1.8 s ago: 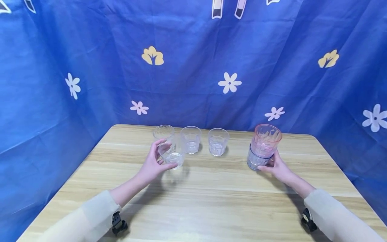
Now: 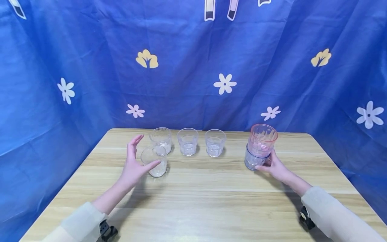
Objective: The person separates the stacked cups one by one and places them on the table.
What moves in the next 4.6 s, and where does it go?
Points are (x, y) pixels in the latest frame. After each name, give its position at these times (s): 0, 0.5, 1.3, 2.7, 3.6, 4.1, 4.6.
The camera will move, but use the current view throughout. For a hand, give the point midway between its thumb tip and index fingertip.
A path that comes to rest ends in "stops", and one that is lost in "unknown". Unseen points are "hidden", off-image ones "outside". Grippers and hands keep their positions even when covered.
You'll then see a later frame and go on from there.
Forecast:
pink translucent cup: (262, 138) (262, 138) (262, 138) (263, 138) (263, 137) (261, 127) (256, 128)
left hand: (139, 148) (168, 136) (226, 134) (251, 139) (251, 137) (247, 127) (242, 129)

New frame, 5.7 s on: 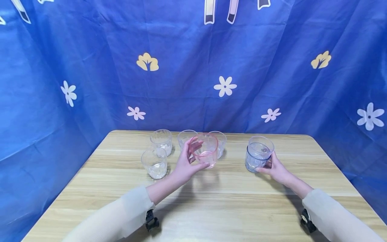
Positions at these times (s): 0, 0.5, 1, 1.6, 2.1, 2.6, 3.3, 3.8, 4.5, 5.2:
pink translucent cup: (206, 150) (191, 156) (185, 160) stops
left hand: (193, 150) (179, 158) (173, 161) (174, 164) (174, 161) (177, 146) (222, 142) (238, 142) (247, 146) (249, 148)

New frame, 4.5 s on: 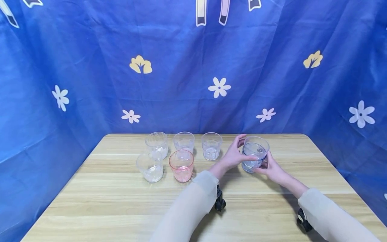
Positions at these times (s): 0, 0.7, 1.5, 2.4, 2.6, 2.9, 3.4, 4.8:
clear plastic cup: (256, 149) (256, 149) (255, 148) (253, 138) (248, 138) (237, 142) (221, 156) (213, 167)
left hand: (242, 146) (244, 148) (245, 147) (240, 136) (235, 137) (225, 141) (210, 154) (201, 166)

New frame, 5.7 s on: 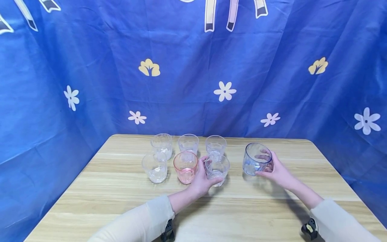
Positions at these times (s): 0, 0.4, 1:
blue translucent cup: (256, 159) (249, 168) (247, 171)
right hand: (249, 162) (242, 171) (239, 173)

